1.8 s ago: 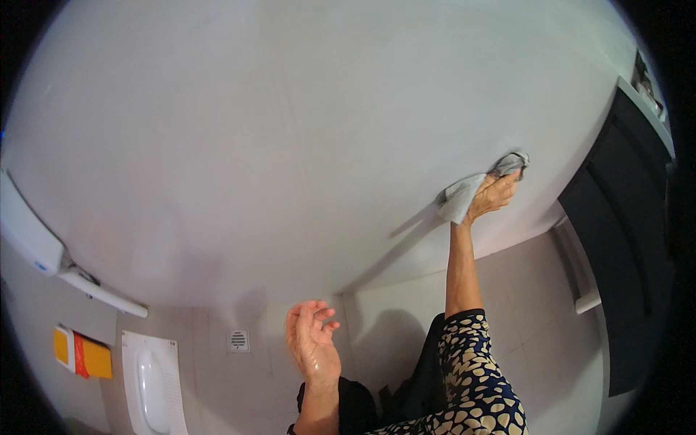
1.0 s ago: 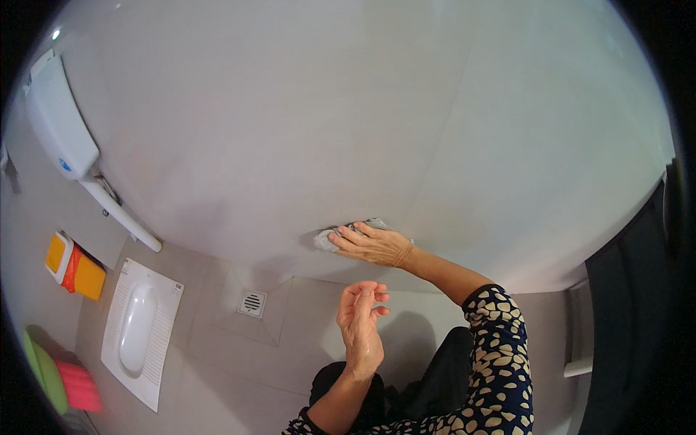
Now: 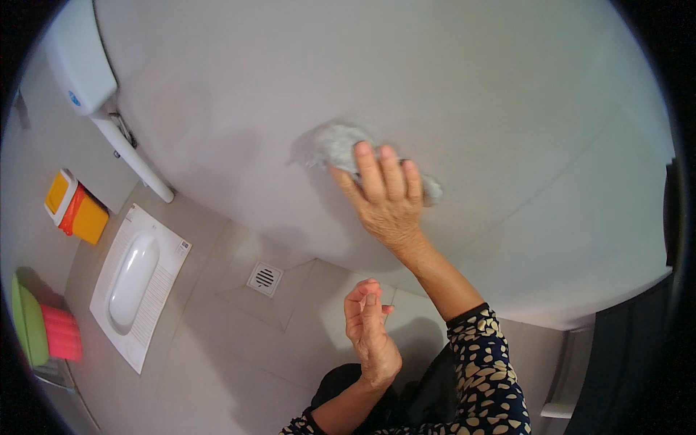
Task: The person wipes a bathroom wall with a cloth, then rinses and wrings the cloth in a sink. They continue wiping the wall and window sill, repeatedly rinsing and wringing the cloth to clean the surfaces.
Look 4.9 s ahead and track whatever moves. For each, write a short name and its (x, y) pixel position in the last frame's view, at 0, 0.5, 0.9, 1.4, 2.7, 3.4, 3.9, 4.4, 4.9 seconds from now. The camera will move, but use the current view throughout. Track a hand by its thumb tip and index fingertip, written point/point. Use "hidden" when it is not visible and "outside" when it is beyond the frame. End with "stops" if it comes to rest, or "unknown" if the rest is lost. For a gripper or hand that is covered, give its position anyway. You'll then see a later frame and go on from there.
gray cleaning cloth: (353, 152) (335, 220) (410, 90) (279, 164) (570, 278) (558, 243) (551, 315) (521, 287) (528, 319)
left hand: (370, 295)/(371, 287) (360, 310)/(363, 297) (343, 307)/(348, 293) (328, 302)/(333, 288) (374, 325)/(384, 312) (421, 330)/(426, 322) (438, 336)/(442, 331) (451, 363)/(456, 358) (414, 367)/(418, 360)
right hand: (353, 177)/(342, 159) (346, 235)/(324, 225) (408, 118)/(388, 96) (280, 190)/(260, 175) (556, 280)/(577, 279) (539, 256)/(559, 249) (547, 307)/(550, 316) (501, 297)/(534, 293) (523, 320)/(532, 321)

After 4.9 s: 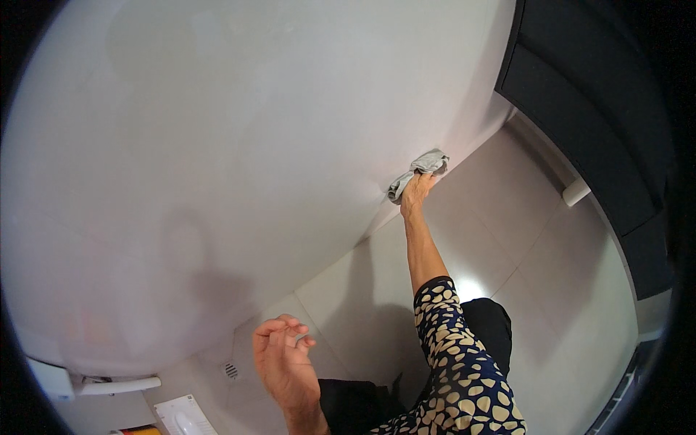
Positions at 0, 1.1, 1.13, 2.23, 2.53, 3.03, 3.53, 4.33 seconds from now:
gray cleaning cloth: (422, 169) (399, 191) (406, 192) (258, 214) (327, 167) (342, 160) (230, 246) (370, 231)
left hand: (271, 335)/(280, 325) (302, 301)/(311, 290) (298, 303)/(308, 293) (276, 323)/(284, 313) (262, 331)/(267, 322) (266, 332)/(272, 324) (272, 334)/(276, 325) (265, 351)/(273, 337)
right hand: (416, 174)/(428, 164) (374, 211)/(384, 205) (379, 211)/(389, 205) (246, 233)/(252, 237) (320, 179)/(336, 154) (312, 187)/(330, 161) (235, 256)/(222, 246) (371, 218)/(366, 216)

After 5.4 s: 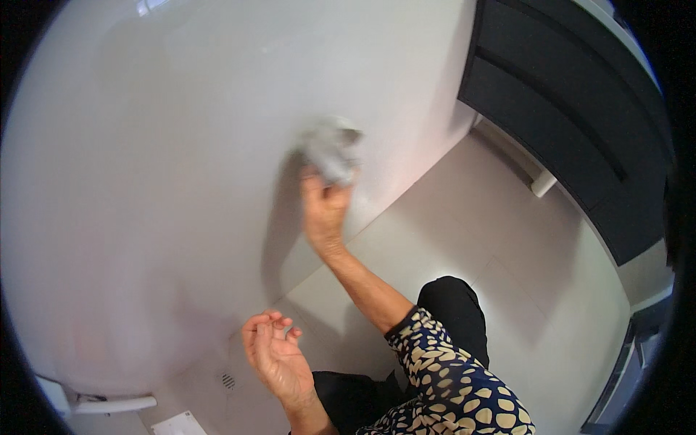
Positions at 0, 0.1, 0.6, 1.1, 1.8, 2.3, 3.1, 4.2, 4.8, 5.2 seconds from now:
gray cleaning cloth: (332, 150) (250, 165) (382, 89) (402, 167) (338, 194) (382, 171) (453, 67) (447, 79) (460, 105) (439, 80)
left hand: (257, 327)/(263, 321) (259, 327)/(266, 322) (274, 313)/(277, 310) (316, 291)/(316, 296) (325, 271)/(323, 275) (351, 207)/(353, 211) (425, 58)/(426, 62) (442, 65)/(444, 90) (433, 79)/(432, 97) (430, 73)/(441, 85)
right hand: (303, 178)/(318, 159) (270, 178)/(276, 151) (386, 98)/(401, 84) (402, 163)/(412, 170) (334, 184)/(335, 193) (378, 173)/(384, 182) (485, 63)/(485, 70) (445, 82)/(444, 81) (493, 110)/(502, 110) (423, 69)/(427, 69)

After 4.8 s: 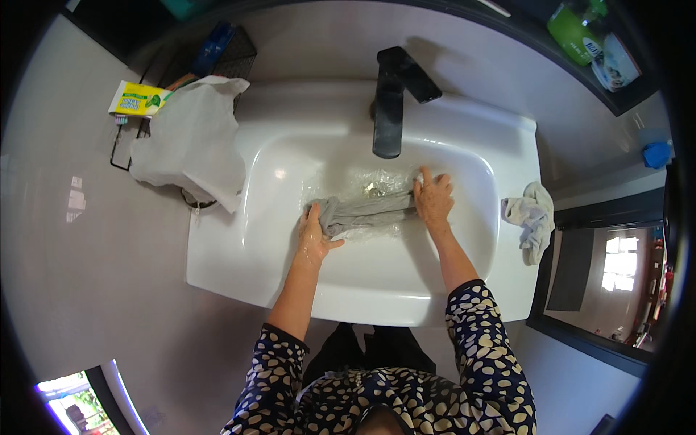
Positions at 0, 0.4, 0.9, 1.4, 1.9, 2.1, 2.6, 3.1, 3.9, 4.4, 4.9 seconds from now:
gray cleaning cloth: (368, 211) (337, 222) (363, 201) (327, 217) (341, 215) (339, 214) (357, 219) (349, 212) (345, 214) (342, 213) (339, 213)
left hand: (318, 201)/(324, 206) (312, 201)/(336, 210) (321, 194)/(331, 205) (308, 206)/(337, 203) (338, 209)/(355, 208) (349, 210)/(363, 209) (347, 209)/(358, 207) (328, 199)/(342, 209) (327, 210)/(343, 212) (349, 217)/(360, 214) (313, 204)/(333, 209)
right hand: (406, 186)/(414, 174) (315, 235)/(317, 227) (407, 180)/(416, 175) (302, 254)/(301, 243) (325, 233)/(334, 234) (342, 215)/(349, 216) (360, 195)/(368, 198) (362, 211)/(361, 201) (316, 214)/(329, 218) (336, 211)/(345, 208) (345, 216)/(344, 205)

